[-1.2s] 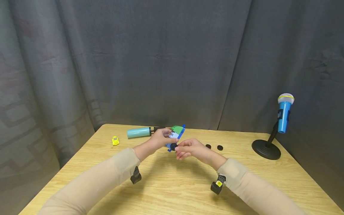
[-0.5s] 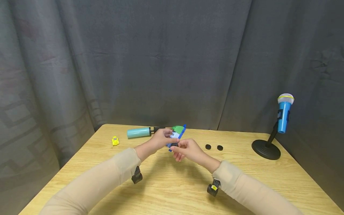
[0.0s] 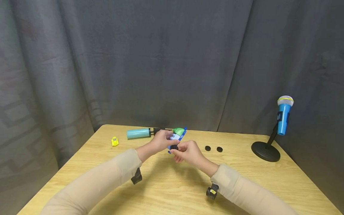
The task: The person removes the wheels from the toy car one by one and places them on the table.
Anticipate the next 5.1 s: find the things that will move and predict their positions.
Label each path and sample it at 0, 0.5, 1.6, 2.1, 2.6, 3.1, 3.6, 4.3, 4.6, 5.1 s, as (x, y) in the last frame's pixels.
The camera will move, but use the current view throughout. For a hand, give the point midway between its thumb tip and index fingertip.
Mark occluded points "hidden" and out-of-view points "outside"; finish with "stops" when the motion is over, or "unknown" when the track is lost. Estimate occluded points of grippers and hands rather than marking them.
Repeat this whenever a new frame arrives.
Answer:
black toy wheel: (174, 148) (173, 145) (182, 132) (180, 138) (177, 145) stops
left hand: (179, 141) (178, 138) (173, 135) (173, 138) (173, 140) (173, 141) (175, 144) (177, 146) (177, 145) (173, 143)
right hand: (175, 156) (174, 151) (185, 134) (183, 138) (180, 144) (180, 144) (181, 132) (178, 134) (178, 137) (182, 136)

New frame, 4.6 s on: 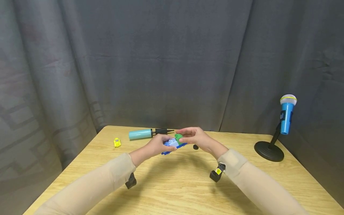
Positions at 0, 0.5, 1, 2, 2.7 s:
blue and green toy block car: (174, 143) (176, 142) (177, 142) (165, 155) (164, 159)
left hand: (178, 146) (174, 143) (169, 144) (158, 156) (156, 160)
right hand: (179, 137) (184, 136) (185, 139) (173, 155) (172, 160)

